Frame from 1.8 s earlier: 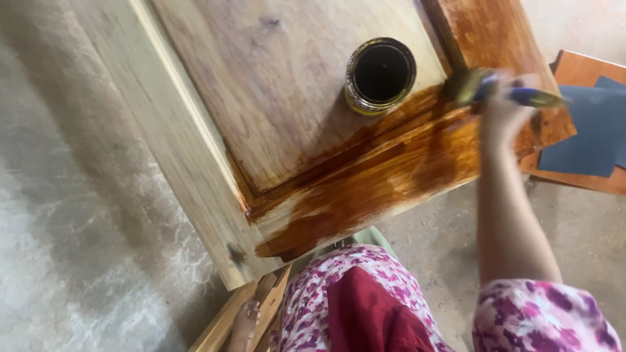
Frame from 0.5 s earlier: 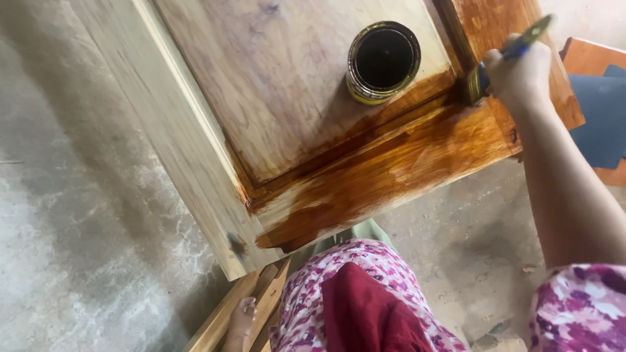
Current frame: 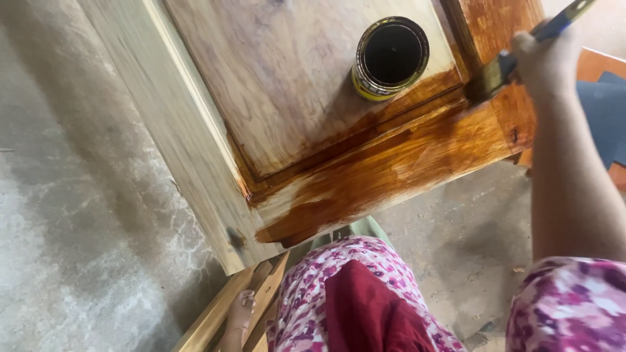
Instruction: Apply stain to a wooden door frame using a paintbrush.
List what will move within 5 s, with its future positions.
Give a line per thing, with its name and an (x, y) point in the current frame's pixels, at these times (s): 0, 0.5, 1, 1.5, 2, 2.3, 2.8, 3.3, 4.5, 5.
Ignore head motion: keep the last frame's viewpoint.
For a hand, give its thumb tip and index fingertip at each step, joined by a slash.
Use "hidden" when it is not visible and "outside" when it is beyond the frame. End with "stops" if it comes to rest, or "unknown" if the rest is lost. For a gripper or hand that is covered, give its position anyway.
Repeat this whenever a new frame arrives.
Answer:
blue-handled paintbrush with yellow tip: (523, 51) (528, 69) (560, 135) (348, 250) (489, 236) (453, 243) (509, 204) (482, 242) (435, 230) (395, 244)
left hand: (252, 296)/(254, 290) (251, 298)/(254, 289) (249, 296)/(252, 289) (239, 290)/(244, 284) (216, 295)/(222, 287) (215, 285)/(221, 278) (215, 289)/(220, 280) (213, 285)/(219, 278) (209, 280)/(215, 275) (203, 283)/(208, 277)
right hand: (522, 37)/(527, 35) (515, 63)/(530, 70) (574, 119)/(581, 130) (364, 259)/(351, 251) (501, 228)/(507, 239) (454, 232)/(461, 238) (515, 190)/(518, 202) (483, 224)/(486, 236) (434, 218)/(438, 234) (388, 228)/(393, 236)

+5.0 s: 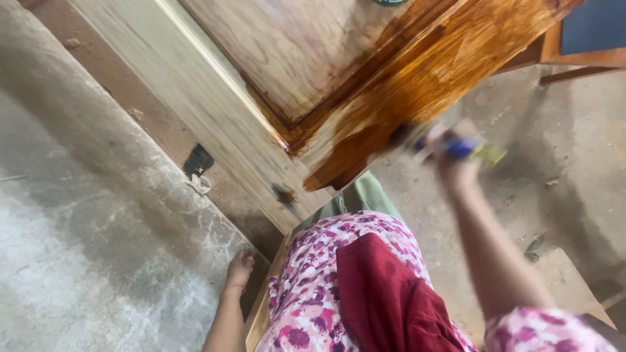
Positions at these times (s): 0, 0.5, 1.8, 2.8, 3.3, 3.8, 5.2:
blue-handled paintbrush with yellow tip: (446, 145) (385, 192) (342, 190) (393, 128) (399, 157) (436, 113) (476, 87)
left hand: (250, 258)/(254, 252) (260, 275)/(263, 266) (163, 214)/(168, 215) (178, 58)/(177, 38) (209, 90)/(211, 60) (203, 86)/(207, 57) (348, 62)/(357, 21)
right hand: (434, 130)/(442, 136) (371, 187)/(378, 194) (330, 177)/(337, 182) (390, 123)/(390, 128) (393, 150)/(394, 158) (436, 103)/(437, 108) (477, 75)/(477, 79)

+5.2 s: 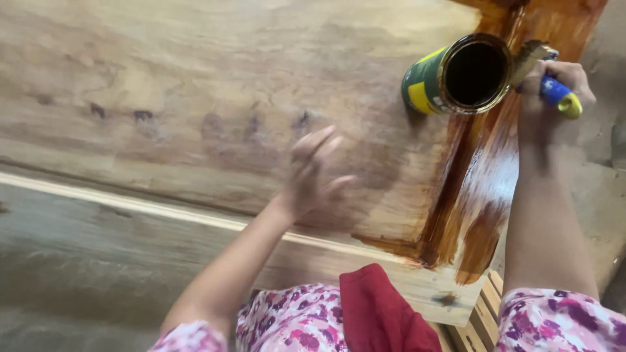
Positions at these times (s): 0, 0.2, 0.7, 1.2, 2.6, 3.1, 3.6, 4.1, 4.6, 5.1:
blue-handled paintbrush with yellow tip: (546, 82) (521, 77) (491, 37) (484, 53) hidden (432, 229) (446, 224) (479, 148) (463, 253) (487, 242)
open yellow and green can of wood stain: (458, 76) (458, 76) (417, 74) (415, 88) (350, 121) (350, 121) (344, 110) (381, 137) (374, 139) (362, 160)
left hand: (356, 181)/(338, 142) (419, 160)/(396, 91) (433, 130)/(403, 70) (425, 136)/(408, 77) (256, 200)/(244, 154) (275, 191)/(256, 144) (340, 137)/(323, 94) (357, 187)/(344, 126) (375, 172)/(354, 115) (364, 186)/(346, 135)
right hand: (536, 65)/(540, 70) (515, 56)/(520, 65) (483, 22)/(493, 24) (476, 43)/(482, 48) (499, 12)/(500, 26) (431, 218)/(434, 232) (437, 212)/(439, 216) (478, 127)/(478, 135) (455, 243)/(460, 250) (483, 237)/(491, 237)

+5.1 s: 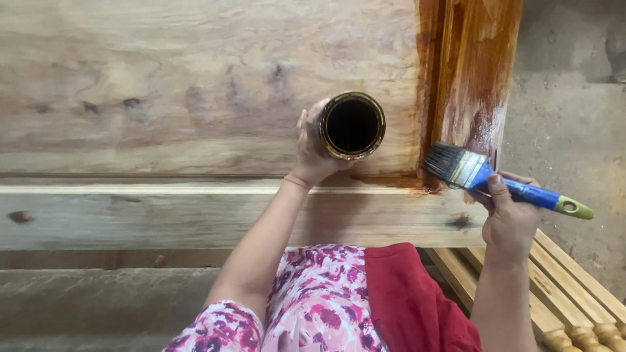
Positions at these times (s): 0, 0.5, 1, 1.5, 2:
blue-handled paintbrush with yellow tip: (504, 184) (382, 133) (313, 128) (321, 137) (336, 110)
open yellow and green can of wood stain: (349, 127) (323, 136) (316, 134) (315, 134) (320, 129)
left hand: (360, 154)/(327, 105) (331, 168)/(296, 116) (332, 164)/(290, 118) (332, 165)/(286, 119) (331, 165)/(291, 109)
right hand: (497, 179)/(507, 177) (366, 145)/(372, 128) (318, 132)/(314, 121) (318, 139)/(317, 131) (329, 114)/(332, 108)

